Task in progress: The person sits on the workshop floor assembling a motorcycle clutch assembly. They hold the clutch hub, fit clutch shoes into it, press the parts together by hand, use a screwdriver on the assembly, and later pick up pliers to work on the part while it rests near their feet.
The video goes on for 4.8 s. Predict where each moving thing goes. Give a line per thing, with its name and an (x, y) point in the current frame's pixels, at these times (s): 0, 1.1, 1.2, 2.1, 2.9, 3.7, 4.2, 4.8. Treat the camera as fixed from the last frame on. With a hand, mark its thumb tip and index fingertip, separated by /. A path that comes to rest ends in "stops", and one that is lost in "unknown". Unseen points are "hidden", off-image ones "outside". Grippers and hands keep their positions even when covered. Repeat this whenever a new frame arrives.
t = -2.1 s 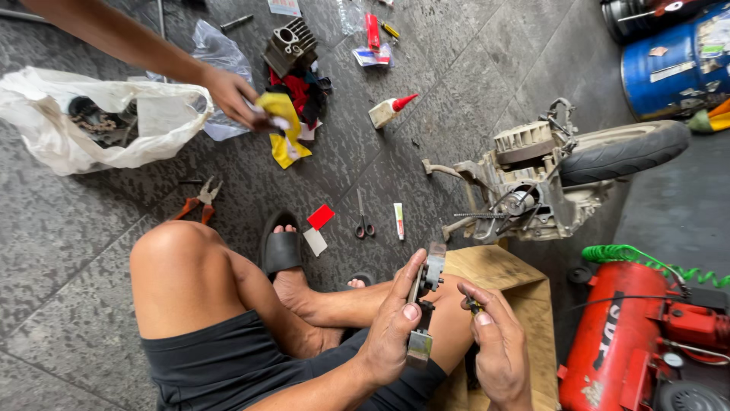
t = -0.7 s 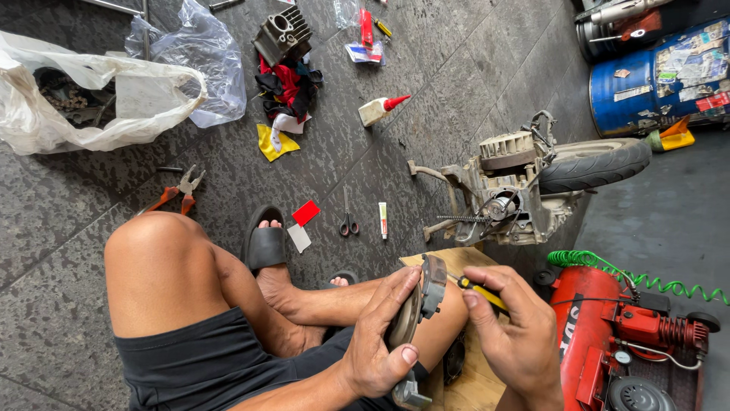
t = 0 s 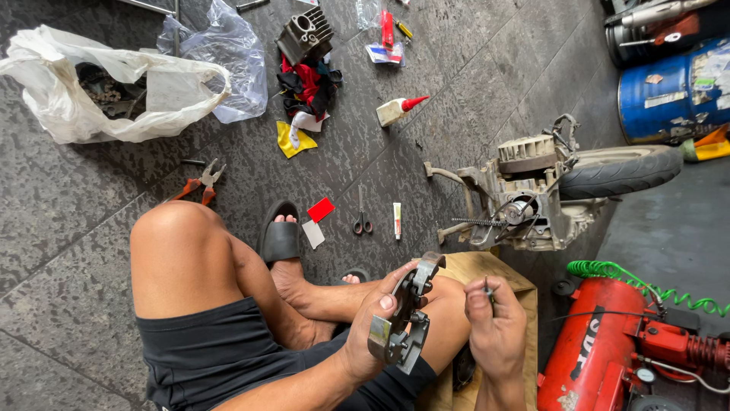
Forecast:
round metal clutch hub plate: (403, 308) (360, 274) (362, 273) (363, 278) (369, 297) (368, 334) (366, 344) (365, 332)
small yellow and black screwdriver: (488, 292) hidden hidden hidden (368, 220) stops
curved grey clutch shoe: (414, 340) (392, 312) (396, 309) (393, 296) (404, 312) (393, 355) (395, 366) (390, 362)
curved grey clutch shoe: (383, 338) (327, 290) (332, 289) (328, 318) (329, 338) (322, 391) (320, 407) (326, 391)
curved grey clutch shoe: (424, 272) (379, 238) (383, 236) (378, 228) (392, 250) (396, 292) (397, 307) (392, 291)
left hand: (388, 295)/(417, 266) (323, 249)/(380, 236) (333, 245)/(383, 232) (334, 266)/(387, 234) (344, 283)/(403, 263) (345, 338)/(386, 275) (340, 356)/(390, 295) (338, 322)/(390, 278)
right hand: (475, 290)/(467, 288) (409, 222)/(407, 217) (416, 238)/(412, 232) (382, 297)/(384, 278) (414, 300)/(397, 291) (420, 340)/(380, 323) (417, 350)/(379, 343) (415, 336)/(367, 331)

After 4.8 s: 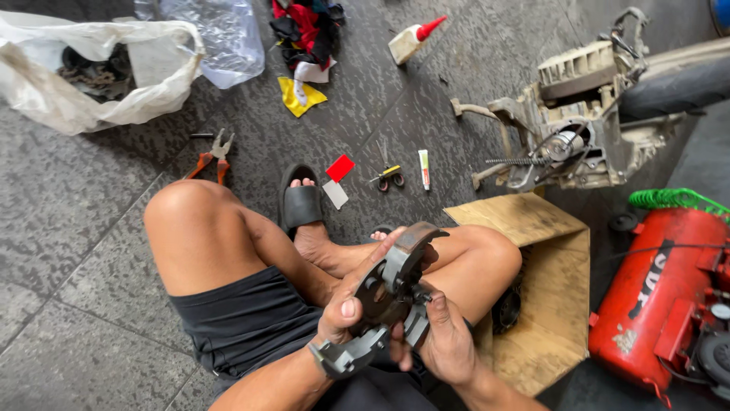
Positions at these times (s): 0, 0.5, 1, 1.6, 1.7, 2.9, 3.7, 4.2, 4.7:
round metal clutch hub plate: (382, 297) (374, 269) (377, 269) (389, 272) (390, 270) (405, 252) (422, 226) (429, 250) (428, 256)
curved grey clutch shoe: (416, 321) (417, 314) (421, 304) (433, 318) (435, 316) (439, 281) (455, 254) (454, 254) (461, 262)
curved grey clutch shoe: (346, 356) (318, 296) (339, 299) (344, 286) (347, 284) (381, 255) (400, 209) (428, 296) (423, 301)
curved grey clutch shoe: (408, 253) (396, 212) (399, 215) (409, 215) (410, 215) (400, 210) (409, 203) (415, 198) (418, 202)
left hand: (349, 291)/(408, 238) (332, 240)/(392, 202) (347, 243)/(397, 202) (354, 233)/(413, 207) (357, 232)/(414, 206) (373, 223)/(396, 198) (376, 196)/(397, 172) (407, 242)/(405, 171) (402, 250)/(404, 175)
right hand: (441, 295)/(393, 291) (414, 356)/(435, 260) (386, 320)/(391, 288) (440, 340)/(431, 266) (442, 347)/(433, 267) (449, 321)/(430, 239) (480, 272)/(447, 221) (464, 329)/(453, 287) (463, 335)/(459, 292)

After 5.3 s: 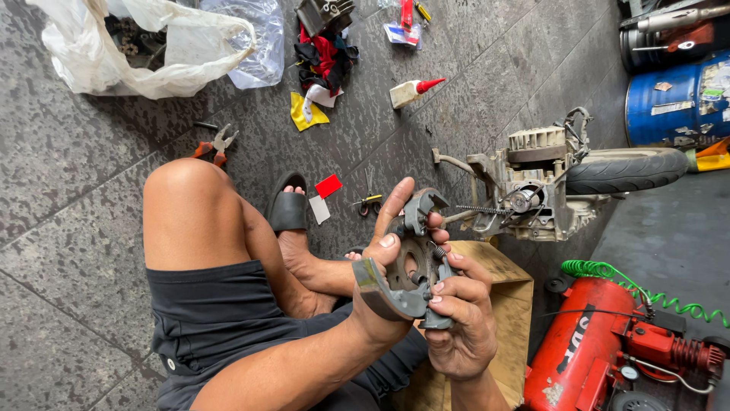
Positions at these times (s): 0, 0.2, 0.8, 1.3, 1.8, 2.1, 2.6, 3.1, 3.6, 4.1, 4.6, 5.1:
round metal clutch hub plate: (412, 265) (412, 267) (407, 282) (412, 289) (403, 276) (390, 258) (392, 263) (395, 269) (395, 266) (393, 261) (400, 266) (386, 268)
curved grey clutch shoe: (440, 308) (437, 312) (434, 306) (433, 302) (429, 309) (420, 296) (425, 296) (411, 303) (412, 302) (418, 302) (424, 304) (408, 296)
curved grey clutch shoe: (386, 295) (382, 306) (387, 350) (401, 363) (373, 333) (350, 288) (355, 293) (364, 314) (368, 305) (353, 284) (362, 294) (356, 317)
curved grey clutch shoe: (421, 209) (423, 208) (432, 226) (437, 238) (424, 223) (408, 202) (414, 210) (421, 218) (420, 220) (414, 210) (422, 215) (411, 217)
left hand: (391, 241)/(409, 187) (389, 243)/(411, 186) (396, 284)/(417, 204) (408, 309)/(427, 219) (389, 271)/(413, 197) (367, 231)/(393, 176) (372, 237)/(401, 185) (383, 255)/(410, 194) (386, 249)/(412, 195) (373, 233)/(404, 188) (382, 241)/(411, 193) (373, 261)/(397, 197)
right hand: (428, 343)/(433, 302) (413, 343)/(426, 299) (435, 295)/(424, 272) (435, 292)/(423, 276) (431, 289)/(423, 269) (420, 336)/(438, 293) (391, 342)/(411, 317) (414, 299)/(416, 290) (417, 297)/(422, 271) (394, 330)/(412, 296) (397, 331)/(414, 302) (402, 295)/(404, 271)

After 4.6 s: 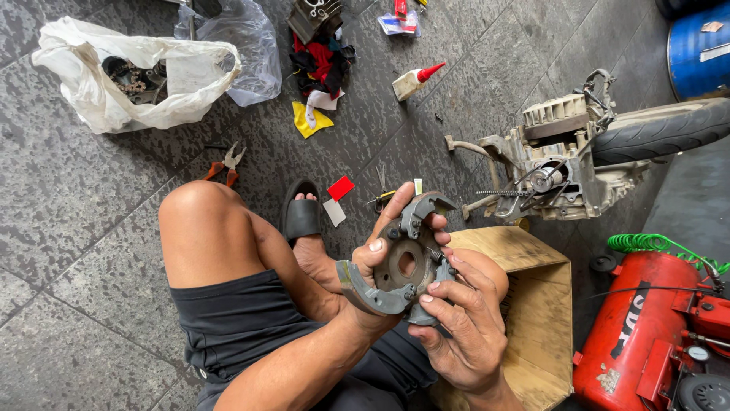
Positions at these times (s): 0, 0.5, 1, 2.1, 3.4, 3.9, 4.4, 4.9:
round metal clutch hub plate: (405, 264) (391, 266) (384, 278) (401, 360) (337, 305) (333, 257) (350, 238) (322, 216)
curved grey clutch shoe: (431, 300) (422, 291) (436, 284) (426, 351) (421, 340) (384, 288) (394, 240) (375, 217)
curved grey clutch shoe: (370, 295) (364, 318) (345, 323) hidden (379, 331) (372, 267) (377, 223) (337, 180)
curved grey clutch shoe: (422, 209) (411, 213) (400, 229) hidden (304, 332) (306, 276) (350, 275) (346, 244)
left hand: (382, 240)/(412, 187) (373, 262)/(398, 193) (334, 245)/(393, 208) (408, 382)/(418, 312) (316, 273)/(360, 260) (308, 222)/(351, 203) (350, 179)/(401, 190) (300, 173)/(339, 154)
right hand: (405, 330)/(421, 299) (415, 292)/(418, 266) (437, 293)/(432, 263) (407, 377)/(423, 332) (421, 325)/(411, 332) (363, 279)/(365, 264) (377, 232)/(368, 211) (361, 210)/(367, 200)

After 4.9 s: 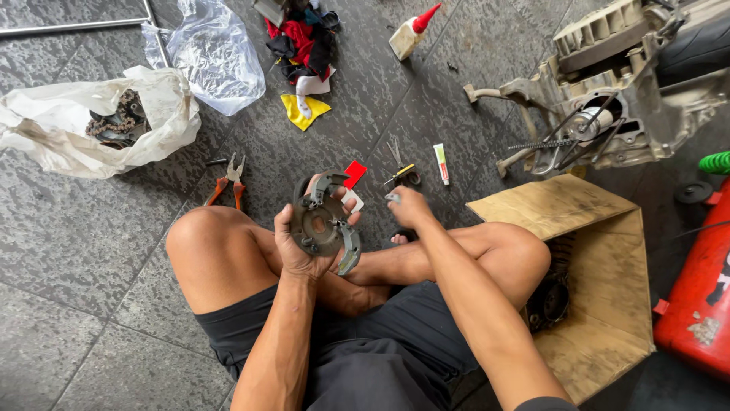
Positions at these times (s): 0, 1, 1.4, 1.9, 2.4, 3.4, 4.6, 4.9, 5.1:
round metal clutch hub plate: (318, 225) (356, 285) (307, 238) (320, 234) (370, 293) (389, 287) (324, 270) (343, 257) (365, 260)
curved grey clutch shoe: (394, 199) (380, 191) stops
curved grey clutch shoe: (324, 185) (412, 264) (391, 200) (375, 195) stops
curved grey clutch shoe: (349, 249) (352, 312) (340, 271) (364, 250) (402, 274) (419, 274) (365, 219) stops
left hand: (283, 187)/(327, 152) (357, 281)/(374, 238) (274, 216)/(326, 186) (283, 226)/(325, 178) (371, 298)/(400, 260) (392, 307)/(409, 265) (270, 244)/(331, 221) (289, 229)/(347, 207) (311, 226)/(374, 207)
right hand: (378, 194)/(383, 181) (402, 286)/(405, 261) (379, 188)/(386, 197) (355, 255)/(363, 227) (411, 279)/(395, 257) (422, 296)/(412, 266) (352, 213)/(363, 190) (458, 276)/(449, 252) (447, 303)/(443, 260)

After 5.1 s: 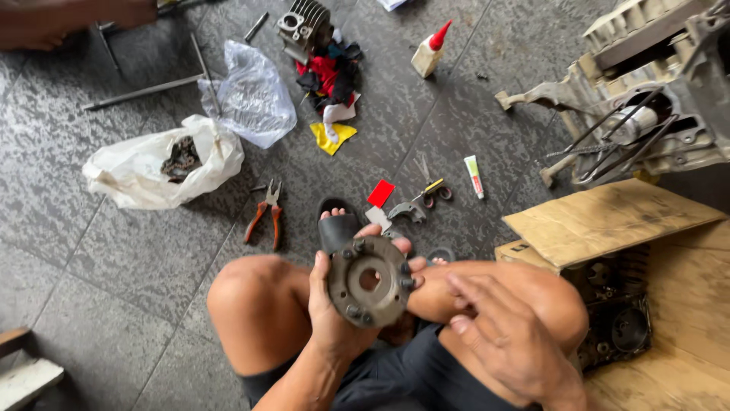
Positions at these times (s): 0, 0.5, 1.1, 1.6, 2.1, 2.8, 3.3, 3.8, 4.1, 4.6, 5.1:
round metal clutch hub plate: (370, 280) (411, 347) outside outside (403, 401) outside outside outside outside outside outside
left hand: (317, 248)/(380, 228) (365, 286)/(442, 286) (375, 377)/(461, 367) (366, 396)/(426, 360) outside/(392, 334) outside/(408, 391) outside outside/(440, 379) (411, 408)/outside outside outside
right hand: (458, 325)/(451, 280) (461, 377)/(451, 354) outside outside outside outside outside outside outside outside outside

